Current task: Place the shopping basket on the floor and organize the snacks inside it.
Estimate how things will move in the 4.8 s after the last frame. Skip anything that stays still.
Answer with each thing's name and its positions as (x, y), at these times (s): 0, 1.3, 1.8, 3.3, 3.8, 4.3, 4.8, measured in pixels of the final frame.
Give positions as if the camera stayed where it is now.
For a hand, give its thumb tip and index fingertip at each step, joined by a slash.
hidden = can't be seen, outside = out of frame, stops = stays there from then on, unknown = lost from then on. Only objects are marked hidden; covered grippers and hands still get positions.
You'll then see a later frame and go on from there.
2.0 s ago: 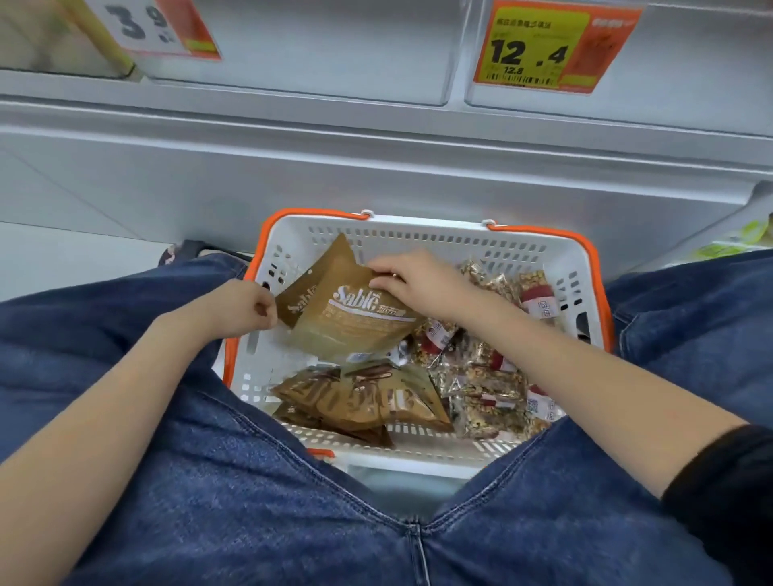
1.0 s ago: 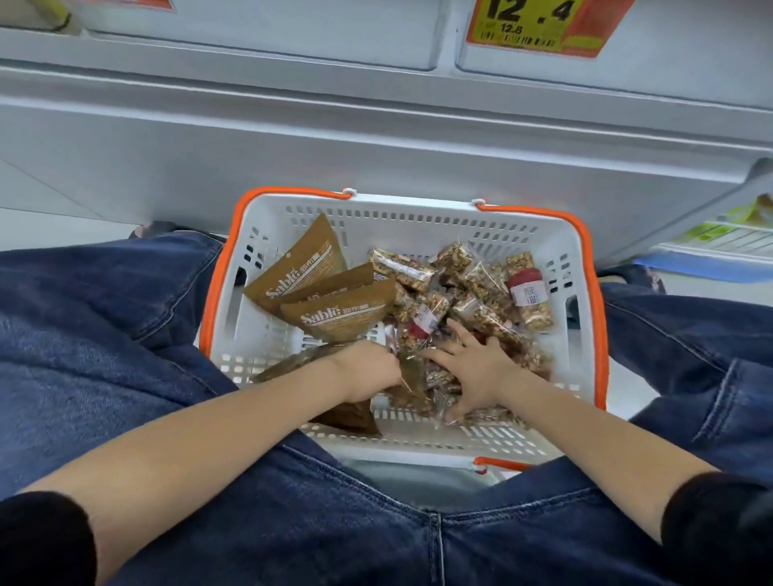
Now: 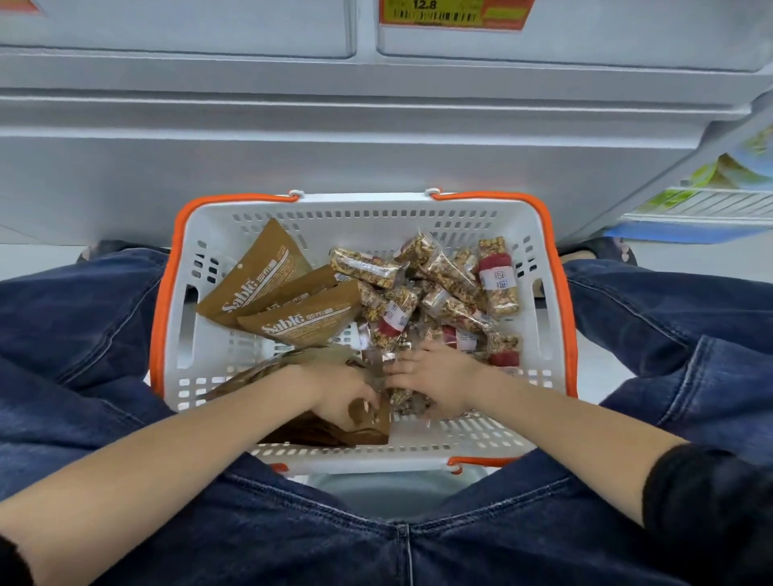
brown Sablé pouch: (338, 387) (291, 333) (291, 334) (244, 364) hidden hidden hidden
brown Sablé pouch: hidden hidden hidden (305, 348) (296, 338) (315, 333) (309, 325)
left hand: (360, 426)/(383, 404) (266, 330)/(253, 323) (269, 329)/(261, 318) (245, 321)/(263, 317) (268, 339)/(281, 311) (274, 321)/(289, 298) (276, 318)/(296, 267)
right hand: (418, 412)/(385, 378) (393, 367)/(357, 370) (408, 345)/(401, 355) (332, 302)/(315, 298) (283, 368)/(288, 365) (392, 298)/(367, 257) (365, 311)/(346, 252)

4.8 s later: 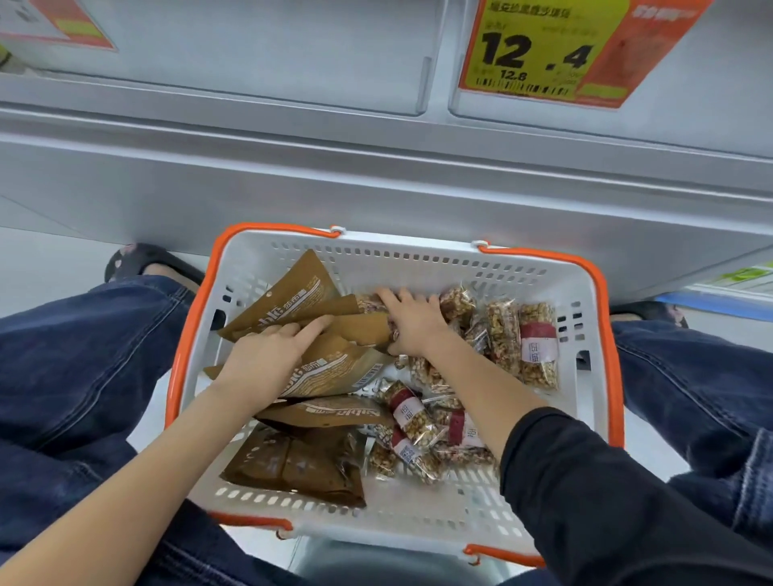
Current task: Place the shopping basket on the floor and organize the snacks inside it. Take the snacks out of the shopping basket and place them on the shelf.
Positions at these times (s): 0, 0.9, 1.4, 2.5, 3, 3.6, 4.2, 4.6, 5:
brown Sablé pouch: hidden hidden hidden (275, 373) (286, 360) (309, 362) (289, 362) hidden hidden
brown Sablé pouch: (332, 365) (332, 363) (326, 354) (341, 374) (332, 369) (334, 383) (327, 307) (305, 296) outside
left hand: (299, 352)/(327, 302) (313, 342)/(303, 321) (301, 331)/(294, 314) (275, 342)/(278, 315) (273, 375)/(276, 365) (326, 372)/(311, 380) (282, 334)/(290, 336) (22, 144)/outside outside
right hand: (390, 350)/(378, 286) (389, 380)/(401, 331) (389, 336)/(370, 306) (386, 439)/(397, 418) (379, 359)/(344, 337) (351, 353)/(352, 354) (247, 421)/(300, 301) (390, 209)/(375, 269) outside

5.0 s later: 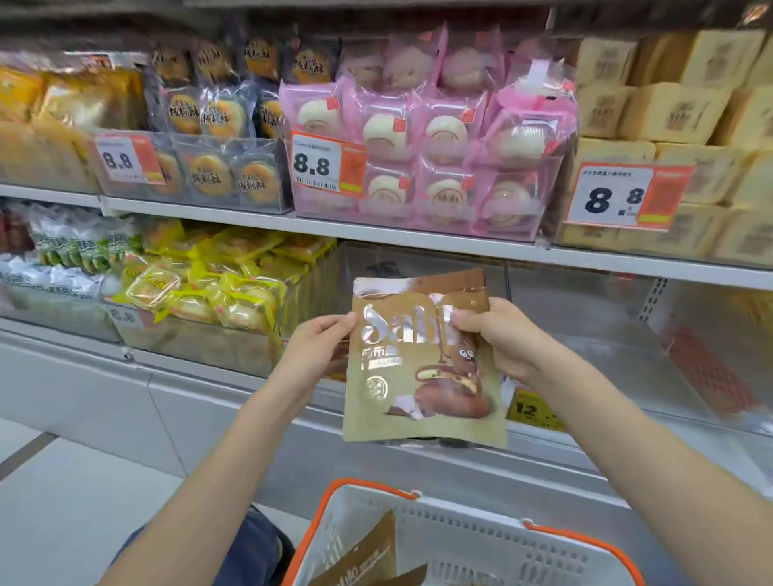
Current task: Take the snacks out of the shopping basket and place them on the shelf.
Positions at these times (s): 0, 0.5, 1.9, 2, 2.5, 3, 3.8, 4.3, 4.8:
brown Sablé pouch: (423, 360) (376, 285) (376, 327) stops
brown Sablé pouch: hidden hidden outside outside outside outside outside (446, 577) (388, 250)
brown Sablé pouch: outside outside outside outside outside outside (404, 551) (474, 470) (343, 184)
left hand: (353, 318)/(368, 328) (322, 336)/(316, 360) outside outside outside outside (459, 530)/(448, 547) (402, 503)/(407, 506) (349, 332)/(338, 302)
right hand: (451, 317)/(453, 321) (395, 264)/(391, 263) outside outside outside outside (449, 545)/(441, 538) (479, 502)/(479, 511) (446, 215)/(434, 204)

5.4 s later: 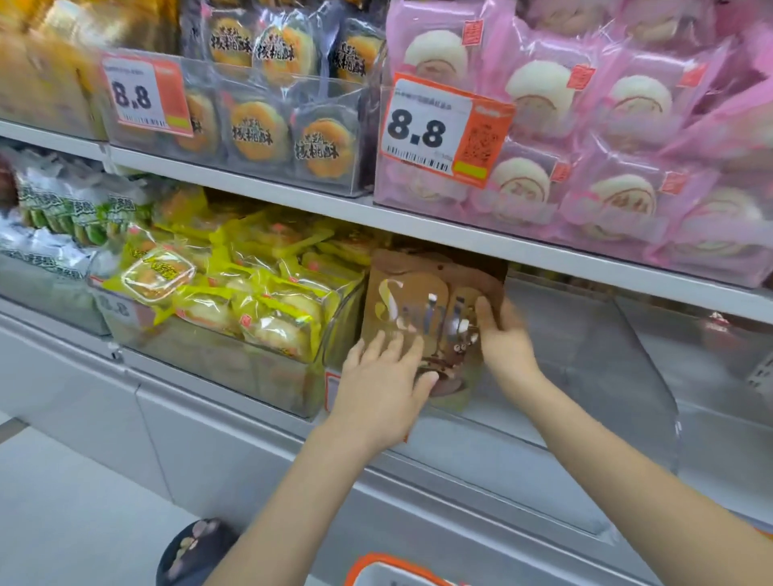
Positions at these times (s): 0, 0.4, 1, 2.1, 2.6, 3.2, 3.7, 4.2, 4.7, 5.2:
brown Sablé pouch: outside outside outside outside (598, 369) (543, 330) (555, 340) (603, 438) stops
brown Sablé pouch: (429, 324) (426, 342) stops
left hand: (437, 362)/(421, 325) (426, 417)/(421, 360) outside outside (479, 439)/(459, 403) (439, 478)/(441, 424) (447, 466)/(456, 395) outside outside outside
right hand: (481, 295)/(472, 286) (517, 328)/(522, 322) outside outside (695, 354)/(706, 356) (573, 311)/(581, 292) (590, 337)/(649, 305) outside outside outside

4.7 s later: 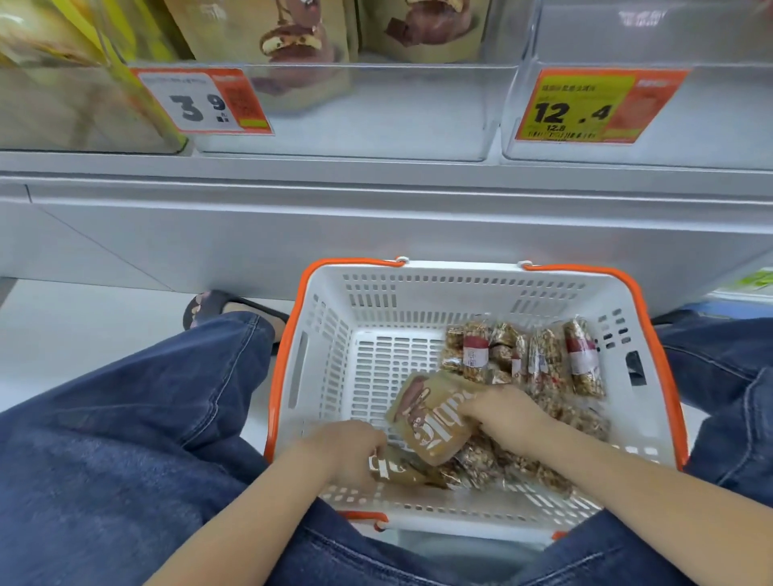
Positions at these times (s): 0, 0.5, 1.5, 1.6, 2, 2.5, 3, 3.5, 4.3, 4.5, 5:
brown Sablé pouch: (435, 414) (460, 374) (462, 408) (461, 353) (429, 263) outside outside outside stops
brown Sablé pouch: (401, 469) (319, 375) (439, 299) (415, 260) hidden hidden hidden hidden hidden hidden hidden
bunch of wrapped nut bars: hidden hidden hidden hidden hidden hidden hidden hidden (526, 337) (523, 319) (508, 318)
bunch of wrapped nut bars: hidden hidden hidden hidden hidden hidden hidden hidden (563, 344) (552, 333) (540, 351)
left hand: (369, 478)/(381, 454) (318, 349)/(318, 360) (441, 324)/(452, 315) (429, 289)/(437, 278) (367, 160)/(365, 162) outside outside (452, 244)/(460, 211) (530, 355)/(516, 345) (555, 324)/(507, 332) (515, 349)/(508, 311)
right hand: (494, 416)/(469, 416) (511, 387)/(470, 373) (495, 340)/(481, 352) (532, 345)/(502, 282) (523, 182)/(483, 199) outside outside (557, 344)/(571, 302) (526, 360)/(583, 329) (522, 340)/(551, 328) (532, 335)/(510, 337)

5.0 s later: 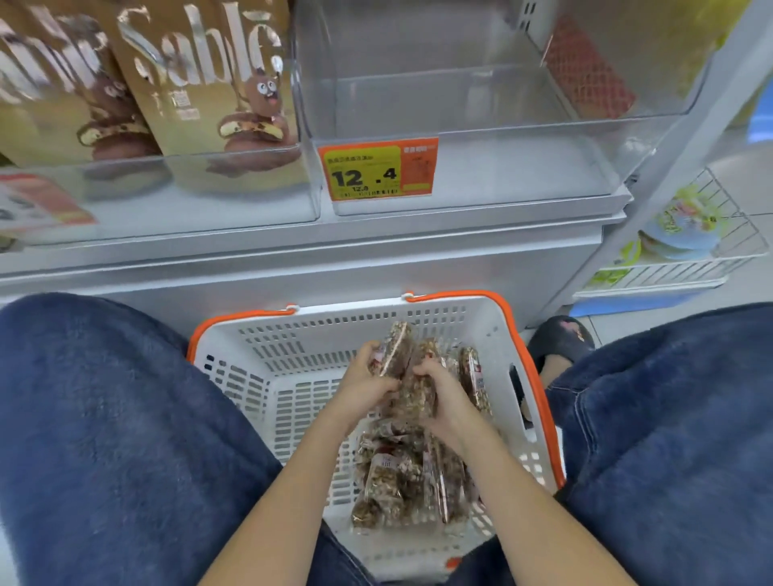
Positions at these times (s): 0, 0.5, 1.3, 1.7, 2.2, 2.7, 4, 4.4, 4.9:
bunch of wrapped nut bars: (391, 353) (381, 351) (398, 436) (385, 412) outside (402, 76) (380, 93) stops
bunch of wrapped nut bars: (420, 381) (414, 387) (450, 422) (450, 396) outside (425, 120) (448, 159) stops
wrapped nut bar with red label: hidden hidden hidden hidden (434, 455) (434, 455) (434, 455) (426, 446) (440, 415)
left hand: (400, 383)/(392, 346) (408, 380)/(388, 348) (416, 474)/(395, 437) (391, 461)/(384, 427) (411, 48)/(400, 4) (385, 77)/(392, 14) (413, 428)/(377, 378) (424, 412)/(382, 399) (432, 432)/(402, 417)
right hand: (408, 368)/(394, 371) (445, 345)/(397, 351) (419, 453)/(462, 408) (422, 426)/(456, 372) (497, 28)/outside (417, 132)/(395, 43) (434, 450)/(466, 395) (398, 467)/(443, 407) (438, 454)/(444, 402)

